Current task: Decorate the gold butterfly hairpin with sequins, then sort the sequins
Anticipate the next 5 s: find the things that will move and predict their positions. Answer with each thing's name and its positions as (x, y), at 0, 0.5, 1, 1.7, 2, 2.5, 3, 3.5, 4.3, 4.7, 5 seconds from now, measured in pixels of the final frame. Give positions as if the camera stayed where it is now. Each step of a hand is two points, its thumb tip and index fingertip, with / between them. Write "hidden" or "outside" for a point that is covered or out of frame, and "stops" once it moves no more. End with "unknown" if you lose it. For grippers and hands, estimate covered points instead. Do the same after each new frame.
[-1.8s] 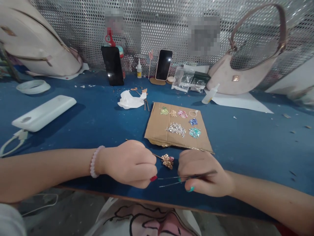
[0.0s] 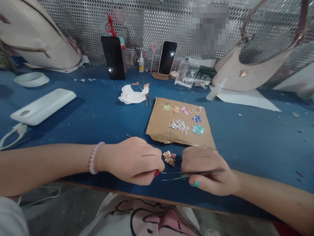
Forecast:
metal tweezers: (194, 174) (194, 173) (195, 171) (196, 169) (196, 168) (195, 168) (195, 166) (195, 166) (200, 155) (201, 156) (203, 156)
left hand: (154, 166)/(160, 172) (155, 167)/(160, 173) (153, 164)/(156, 171) (156, 165)/(157, 170) (156, 165)/(161, 171) (158, 166)/(162, 171) (158, 165)/(163, 171) (156, 161)/(161, 166) (158, 150)/(166, 152) (158, 151)/(164, 154) (160, 153)/(165, 154)
right hand: (191, 181)/(189, 185) (191, 181)/(188, 185) (192, 177)/(188, 181) (192, 170)/(190, 179) (191, 166)/(194, 180) (188, 164)/(195, 179) (186, 163)/(193, 179) (186, 164)/(192, 179) (192, 160)/(186, 153) (186, 155)/(184, 156) (188, 154)/(184, 158)

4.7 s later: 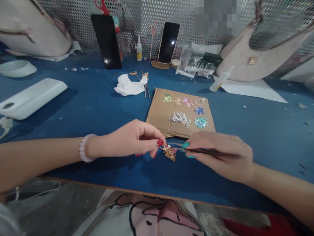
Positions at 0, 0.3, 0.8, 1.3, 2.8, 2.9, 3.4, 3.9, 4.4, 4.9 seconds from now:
metal tweezers: (206, 151) (209, 152) (212, 159) (210, 161) (205, 166) (204, 168) (204, 175) (206, 176) (208, 164) (206, 153)
left hand: (158, 146)/(165, 149) (160, 148)/(165, 149) (159, 151)/(165, 151) (161, 152)/(165, 153) (161, 157)/(164, 158) (160, 157)/(163, 158) (161, 158)/(164, 159) (161, 159)/(164, 162) (160, 158)/(165, 160) (160, 161)/(164, 158)
right hand: (189, 151)/(187, 152) (191, 149)/(187, 154) (194, 155)/(190, 161) (192, 157)/(187, 161) (193, 163)/(187, 166) (193, 165)/(185, 167) (198, 172)/(187, 172) (196, 169)/(188, 173) (190, 160)/(185, 166) (186, 152)/(188, 157)

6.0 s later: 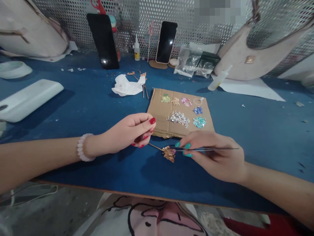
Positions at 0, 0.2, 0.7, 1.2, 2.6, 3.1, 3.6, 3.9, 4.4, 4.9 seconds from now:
metal tweezers: (205, 149) (204, 149) (200, 149) (198, 148) (197, 150) (198, 150) (207, 149) (214, 148) (214, 154) (217, 164)
left hand: (158, 119)/(148, 133) (160, 121)/(153, 135) (160, 124)/(152, 136) (158, 125)/(142, 140) (162, 132)/(144, 143) (160, 126)/(140, 145) (163, 144)/(160, 147) (162, 147)/(162, 148) (164, 148)/(164, 150) (165, 149)/(164, 151)
right hand: (187, 149)/(188, 152) (185, 148)/(186, 151) (183, 148)/(184, 151) (183, 148)/(183, 151) (182, 148)/(181, 152) (183, 149)/(181, 153) (189, 149)/(192, 153) (192, 147)/(199, 152) (189, 151)/(193, 158) (197, 155)/(196, 163)

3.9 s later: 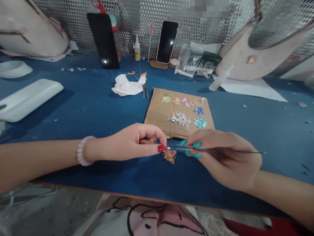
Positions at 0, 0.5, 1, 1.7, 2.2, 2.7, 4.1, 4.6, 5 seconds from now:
metal tweezers: (216, 150) (216, 155) (219, 167) (222, 169) (225, 171) (207, 141) (206, 143) (210, 148) (214, 153)
left hand: (163, 149)/(162, 149) (164, 149)/(164, 151) (165, 150)/(164, 152) (167, 149)/(165, 151) (167, 152)/(165, 154) (166, 153)/(166, 156) (167, 154)/(166, 158) stops
right hand: (193, 149)/(200, 154) (190, 153)/(195, 160) (198, 157)/(197, 165) (198, 158)/(197, 168) (198, 157)/(197, 168) (187, 146)/(196, 149) (187, 149)/(195, 148) (188, 149)/(195, 154) (189, 150)/(197, 160)

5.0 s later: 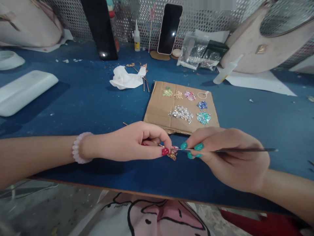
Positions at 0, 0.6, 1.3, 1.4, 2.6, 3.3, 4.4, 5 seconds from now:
metal tweezers: (222, 150) (223, 149) (224, 158) (225, 159) (203, 135) (197, 137) (214, 149) (213, 150)
left hand: (169, 152)/(167, 156) (168, 153)/(168, 157) (168, 153)/(168, 157) (169, 153)/(168, 157) (171, 139)/(150, 146) (170, 136)/(150, 148) (162, 143)/(171, 150) (161, 145)/(172, 152)
right hand: (193, 146)/(203, 158) (194, 144)/(205, 155) (195, 152)/(199, 164) (195, 151)/(199, 164) (185, 137)/(188, 139) (182, 139)/(183, 141) (190, 146)/(195, 152) (190, 147)/(191, 156)

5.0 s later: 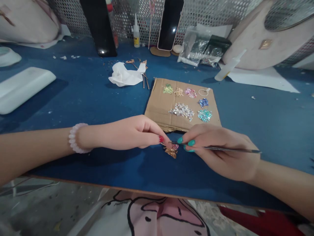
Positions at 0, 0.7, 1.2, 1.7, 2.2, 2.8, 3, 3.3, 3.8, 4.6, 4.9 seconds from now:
metal tweezers: (215, 147) (215, 150) (216, 151) (217, 153) (215, 153) (219, 152) (221, 152) (224, 154) (228, 158) (212, 147) (198, 136)
left hand: (161, 143)/(172, 150) (162, 144)/(171, 150) (162, 144)/(171, 151) (161, 144)/(171, 150) (161, 144)/(170, 150) (161, 142)/(173, 152) (161, 142)/(174, 152) (160, 142)/(175, 152) (161, 143)/(174, 152) (167, 149)/(140, 145) (169, 144)/(148, 149)
right hand: (191, 144)/(192, 154) (191, 144)/(192, 153) (192, 146)/(192, 154) (192, 147)/(191, 157) (192, 149)/(190, 157) (195, 147)/(194, 156) (195, 149)/(194, 158) (196, 149)/(196, 159) (197, 152)/(197, 163) (188, 145)/(190, 152) (182, 136)/(183, 140)

